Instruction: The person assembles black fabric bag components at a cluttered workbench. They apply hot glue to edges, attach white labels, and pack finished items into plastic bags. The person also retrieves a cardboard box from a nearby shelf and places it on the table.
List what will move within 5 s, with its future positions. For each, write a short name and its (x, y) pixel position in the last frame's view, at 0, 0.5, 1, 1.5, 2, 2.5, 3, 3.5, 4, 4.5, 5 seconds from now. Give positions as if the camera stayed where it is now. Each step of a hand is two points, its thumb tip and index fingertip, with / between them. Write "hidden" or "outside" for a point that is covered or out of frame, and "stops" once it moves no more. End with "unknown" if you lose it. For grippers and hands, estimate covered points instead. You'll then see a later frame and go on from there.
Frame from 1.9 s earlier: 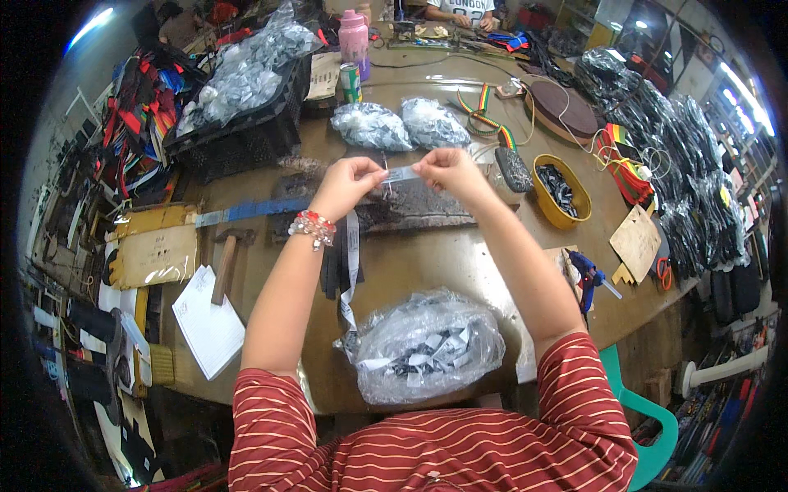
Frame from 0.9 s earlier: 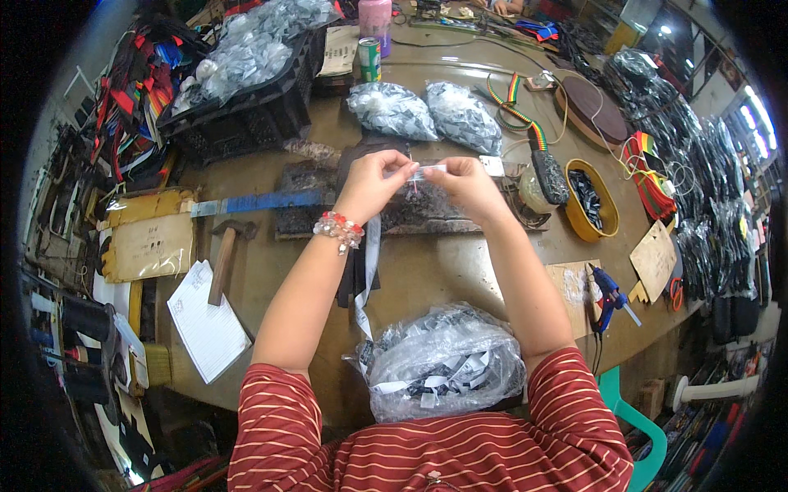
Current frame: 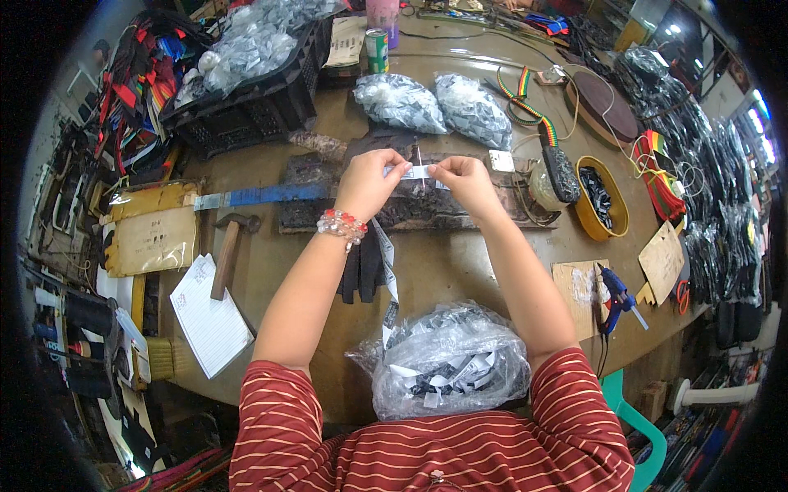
long strip of white printed labels: (387, 252) (384, 249) (371, 250) (378, 247) (381, 237) (393, 246) (397, 251) (391, 250) (411, 246) (448, 265) (536, 327)
left hand: (407, 165)/(398, 165) (416, 167)/(408, 171) (389, 169)/(379, 170) (397, 170)/(389, 172) (412, 170)/(405, 174) (401, 164)/(393, 164) (408, 167)/(400, 166) (412, 178)/(409, 181) (404, 170)/(396, 171) (423, 171)/(424, 149) (517, 322)/(533, 302)
right hand: (428, 167)/(431, 175) (439, 168)/(451, 180) (447, 180)/(463, 179) (427, 168)/(431, 177) (441, 168)/(448, 177) (448, 172)/(463, 175) (435, 169)/(435, 175) (452, 171)/(461, 182) (450, 178)/(462, 182) (434, 292)/(444, 289) (564, 389)/(550, 370)

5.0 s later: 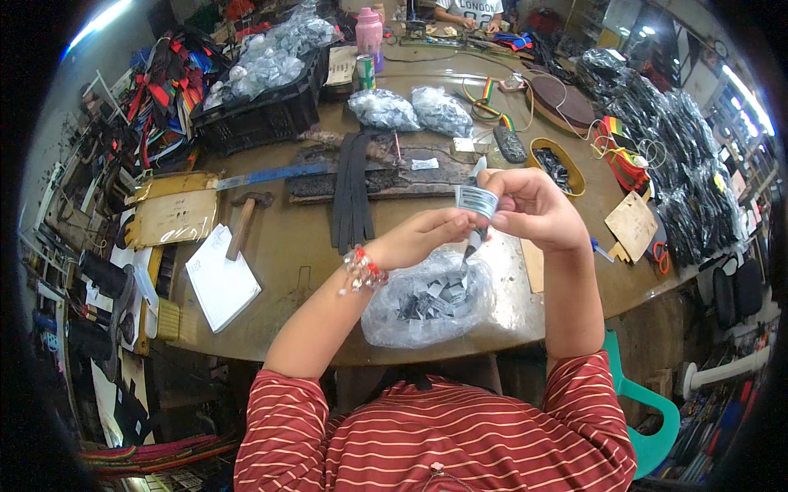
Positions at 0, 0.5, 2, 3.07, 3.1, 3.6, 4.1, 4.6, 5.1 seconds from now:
long strip of white printed labels: (475, 209) (537, 243) (385, 198) (389, 214) (388, 212) (399, 211) (399, 211) (400, 210) (404, 215)
left hand: (467, 221)/(485, 219) (550, 223)/(561, 242) (390, 143)/(392, 145) (378, 145)/(375, 150) (378, 142)/(377, 148) (384, 149)/(381, 152) (382, 142)/(382, 146) (389, 139)/(389, 144) (387, 146)/(384, 148)
right hand: (493, 222)/(483, 217) (580, 230)/(588, 248) (413, 132)/(409, 153) (420, 145)/(414, 155) (426, 141)/(416, 152) (420, 147)/(427, 154) (420, 142)/(425, 149) (408, 143)/(411, 157) (416, 143)/(417, 155)

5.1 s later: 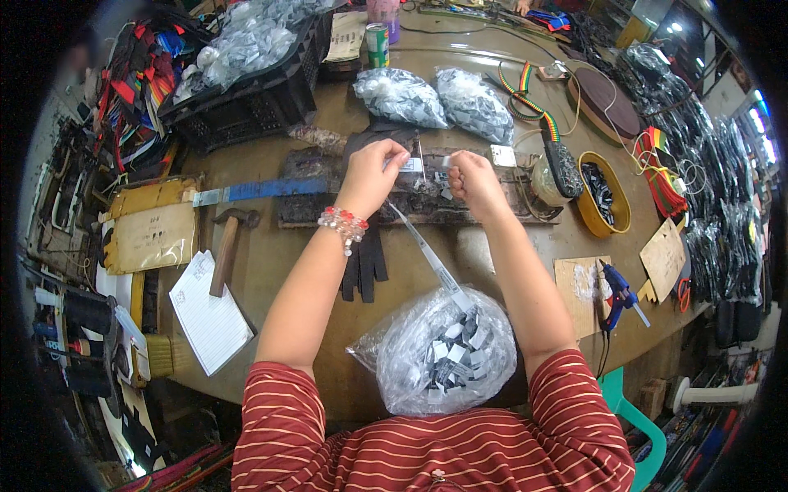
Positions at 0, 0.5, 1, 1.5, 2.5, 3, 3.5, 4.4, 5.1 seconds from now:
clear plastic bag of labels: (443, 352) (443, 352) (443, 352) (443, 352) (443, 352) (443, 352) (448, 333) (469, 340) (495, 285)
long strip of white printed labels: (424, 246) (411, 241) (453, 293) hidden hidden hidden hidden hidden hidden
small stack of cut white labels: (451, 181) (451, 181) (455, 178) (575, 141) hidden hidden hidden hidden hidden
small white label scraps: hidden (447, 193) (447, 193) (447, 193) (316, 355) (282, 398) hidden hidden hidden
left hand: (406, 154)/(401, 154) (395, 150)/(388, 154) (440, 251)/(441, 257) (432, 390)/(435, 381) (350, 369)/(377, 362) (253, 414)/(255, 400) (392, 362)/(389, 342) (473, 324)/(480, 310) (464, 392)/(486, 372)
right hand: (445, 152)/(445, 167) (455, 158)/(465, 169) (457, 184)/(459, 167) (582, 147)/(580, 149) (395, 385)/(391, 373) (337, 446)/(303, 445) (502, 328)/(515, 303) (483, 381)/(516, 350) (539, 312)/(534, 326)

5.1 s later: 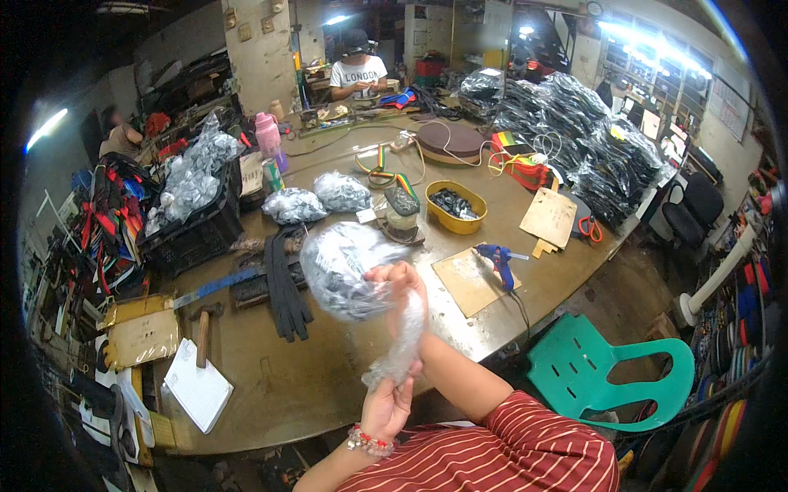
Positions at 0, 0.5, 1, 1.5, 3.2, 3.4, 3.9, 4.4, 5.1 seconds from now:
clear plastic bag of labels: (348, 271) (377, 307) (387, 355) (242, 258) (189, 202) stops
clear plastic bag of labels: (293, 205) (293, 205) (293, 205) (293, 205) (360, 335) (363, 335) (369, 339) (368, 343) (377, 344)
left hand: (389, 371)/(400, 352) (381, 354)/(375, 349) (375, 372)/(369, 375) (191, 242)/(197, 239) (354, 338)/(353, 324) (361, 339)/(357, 334) (307, 327)/(329, 323) (359, 354)/(363, 350) (372, 370)/(374, 368)
right hand: (387, 276)/(395, 290) (384, 322)/(384, 319) (384, 378)/(383, 333) (441, 302)/(442, 285) (373, 338)/(372, 320) (372, 335)/(377, 318) (396, 341)/(394, 324) (415, 365)/(413, 358) (405, 351)/(401, 344)

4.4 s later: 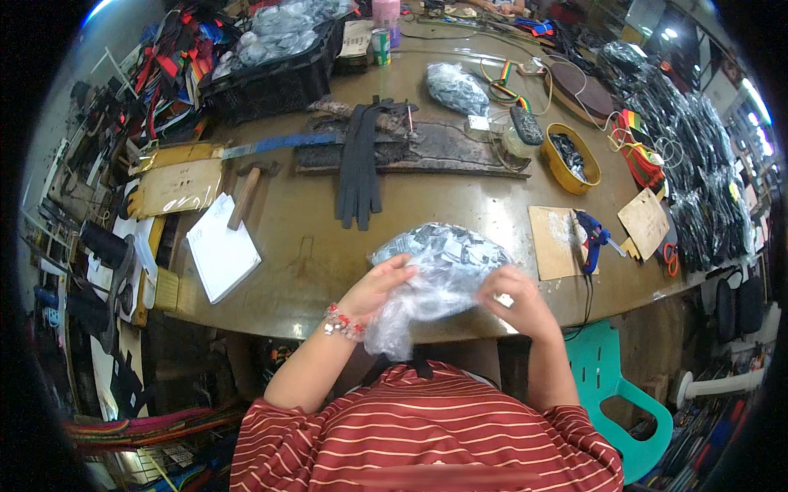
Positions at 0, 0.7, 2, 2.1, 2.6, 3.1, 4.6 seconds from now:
clear plastic bag of labels: (437, 264) (443, 267) (440, 261) (440, 261) (434, 261) (444, 251) (442, 239)
long strip of white printed labels: hidden hidden hidden hidden hidden (287, 252) (232, 278)
left hand: (422, 271)/(427, 268) (426, 293)/(427, 291) (366, 245)/(365, 230) (412, 267)/(404, 256) (461, 270)/(455, 257) (236, 198)/(240, 177) (281, 168)/(281, 166)
right hand: (474, 308)/(476, 300) (467, 286)/(465, 276) (529, 256)/(538, 242) (511, 272)/(519, 256) (471, 283)/(481, 240) (449, 264)/(451, 256) (482, 187)/(486, 175)

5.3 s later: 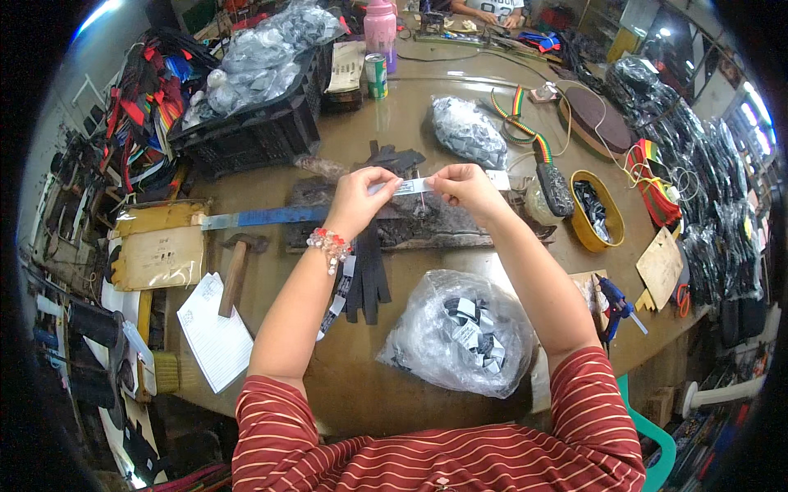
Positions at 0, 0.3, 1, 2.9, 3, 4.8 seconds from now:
long strip of white printed labels: (346, 273) (345, 276) (379, 264) (394, 296) (391, 294) hidden
left hand: (398, 183)/(392, 183) (398, 189)/(390, 187) (400, 184)/(393, 185) (379, 296)/(374, 289) (376, 321)/(369, 303) (226, 429)/(209, 425)
right hand: (427, 182)/(430, 187) (426, 189)/(432, 194) (445, 182)/(449, 189) (459, 208)/(462, 207) (469, 202)/(473, 202) (507, 380)/(539, 356)

